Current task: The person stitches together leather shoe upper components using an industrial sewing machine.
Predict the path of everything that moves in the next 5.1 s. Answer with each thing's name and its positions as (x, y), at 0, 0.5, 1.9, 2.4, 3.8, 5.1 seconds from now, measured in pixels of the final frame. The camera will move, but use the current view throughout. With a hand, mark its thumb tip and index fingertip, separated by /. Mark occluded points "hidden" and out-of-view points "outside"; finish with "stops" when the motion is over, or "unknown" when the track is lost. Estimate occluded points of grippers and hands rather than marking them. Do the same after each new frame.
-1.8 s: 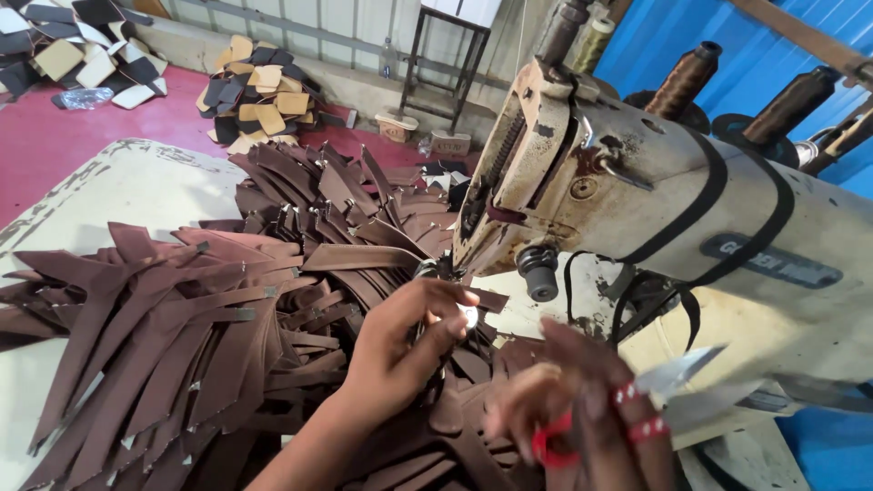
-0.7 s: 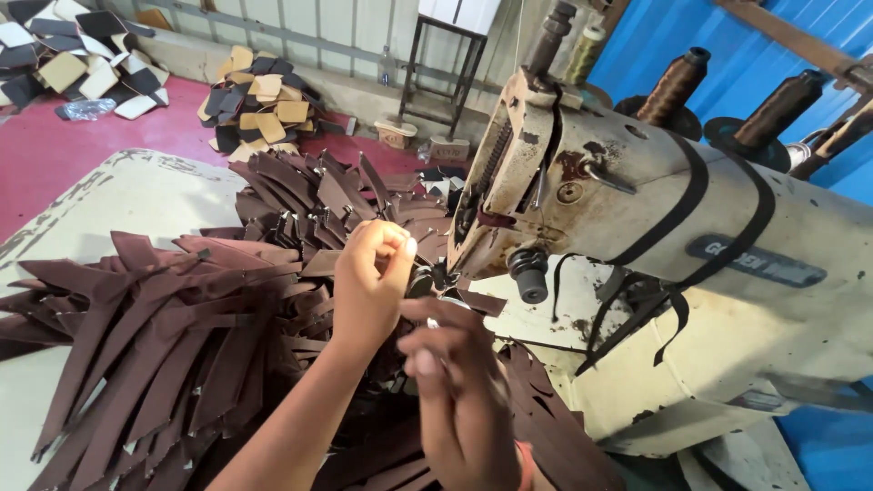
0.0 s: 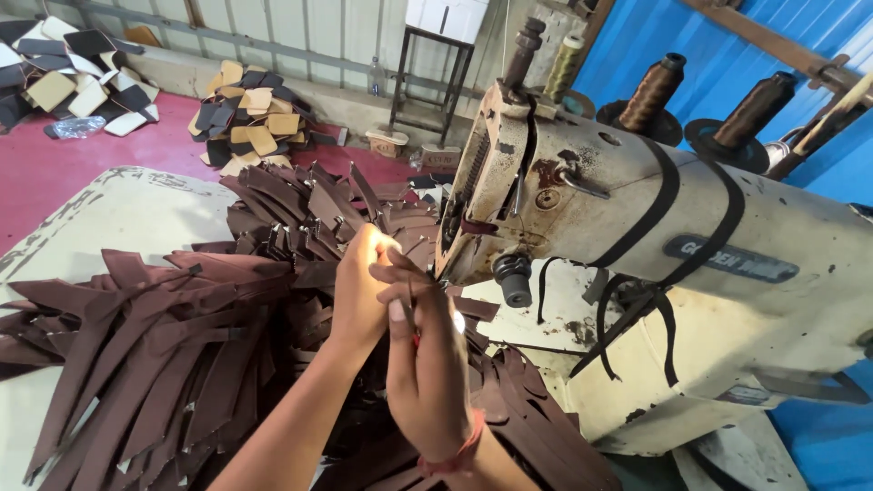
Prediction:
red-handled thread snips: (417, 341) (504, 362) outside (531, 439) (496, 379) (450, 324)
left hand: (397, 260)/(387, 255) (417, 335)/(415, 332) outside (451, 486)/(449, 477) (414, 318)/(415, 315) (418, 317)/(418, 309)
right hand: (397, 309)/(383, 302) (485, 363)/(469, 313) outside (496, 450)/(493, 445) (488, 372)/(471, 367) (430, 316)/(428, 316)

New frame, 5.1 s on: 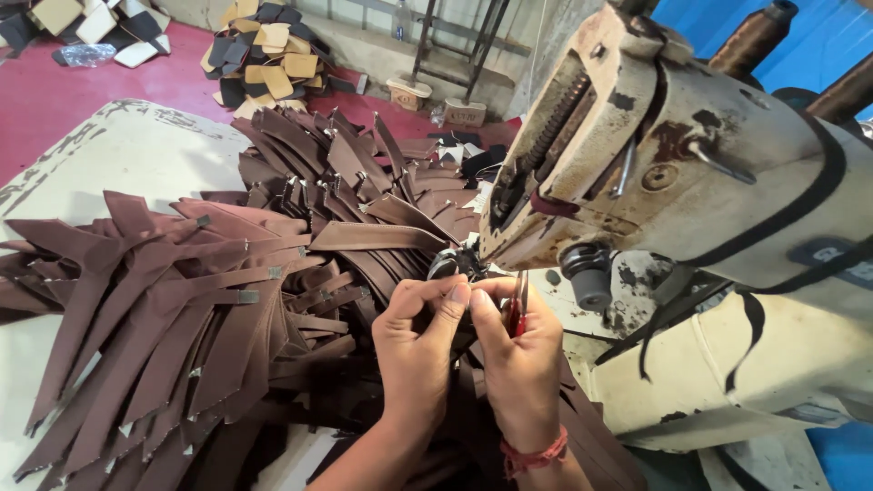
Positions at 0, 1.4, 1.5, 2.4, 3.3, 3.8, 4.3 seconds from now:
red-handled thread snips: (518, 312) outside outside (711, 466) stops
brown Y-shaped leather strap: hidden hidden hidden (538, 482) (448, 427) (446, 412) (447, 408)
left hand: (462, 293)/(462, 284) (426, 323)/(424, 298) (423, 358)/(421, 338) outside (462, 346)/(456, 380) (467, 334)/(471, 361) (474, 336)/(461, 361)
right hand: (477, 294)/(473, 293) (761, 474)/(789, 483) (744, 486)/(773, 486) (552, 464)/(562, 434) (511, 472)/(495, 447) (482, 474)/(490, 438) (473, 473)/(481, 438)

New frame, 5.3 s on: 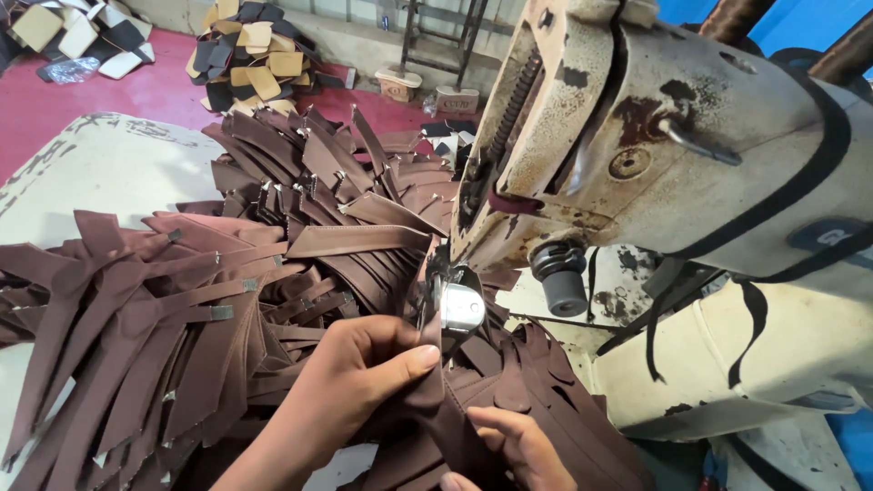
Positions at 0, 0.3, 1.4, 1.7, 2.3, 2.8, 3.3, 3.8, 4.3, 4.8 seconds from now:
brown Y-shaped leather strap: (424, 389) (430, 366) (431, 320) (438, 317) (420, 303) (427, 316) (416, 302) (396, 307) (388, 295) (358, 240)
left hand: (430, 353)/(433, 365) (428, 346)/(425, 354) (407, 300)/(412, 291) (414, 293)/(436, 286) (406, 310)/(409, 282) (389, 293)/(374, 274) (388, 313)/(376, 320) (405, 346)/(381, 360) (413, 356)/(403, 358) (406, 358)/(402, 336)
right hand: (448, 472)/(473, 413) (454, 447)/(480, 390) (440, 374)/(457, 318) (443, 362)/(461, 305) (412, 417)/(435, 350) (480, 397)/(464, 338) (502, 327)/(464, 293) (455, 362)/(453, 322) (444, 381)/(437, 316) (450, 395)/(446, 335)

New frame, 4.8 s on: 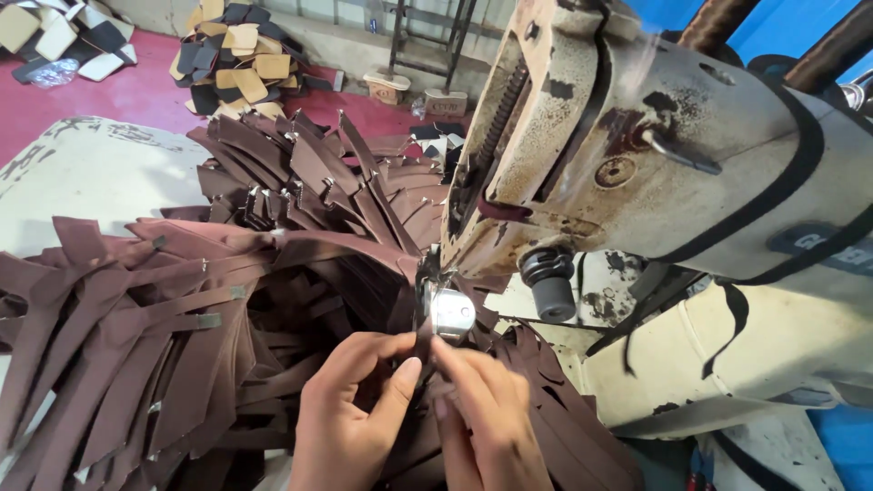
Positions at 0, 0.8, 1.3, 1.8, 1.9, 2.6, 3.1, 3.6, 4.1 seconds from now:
brown Y-shaped leather strap: hidden (428, 441) (420, 416) (429, 361) (429, 350) (435, 319) (424, 300) (421, 328) (415, 308)
left hand: (412, 367)/(407, 344) (436, 370)/(438, 393) (419, 346)/(417, 378) (414, 351)/(419, 320) (412, 341)/(420, 307) (413, 305)/(431, 299) (404, 310)/(400, 289) (384, 307)/(380, 305) (375, 322)/(366, 345)
right hand: (455, 403)/(450, 343) (458, 474)/(462, 440) (450, 452)/(454, 410) (452, 440)/(471, 375) (449, 428)/(469, 366) (442, 381)/(465, 322) (423, 420)/(444, 350) (477, 408)/(461, 346) (497, 333)/(461, 295)

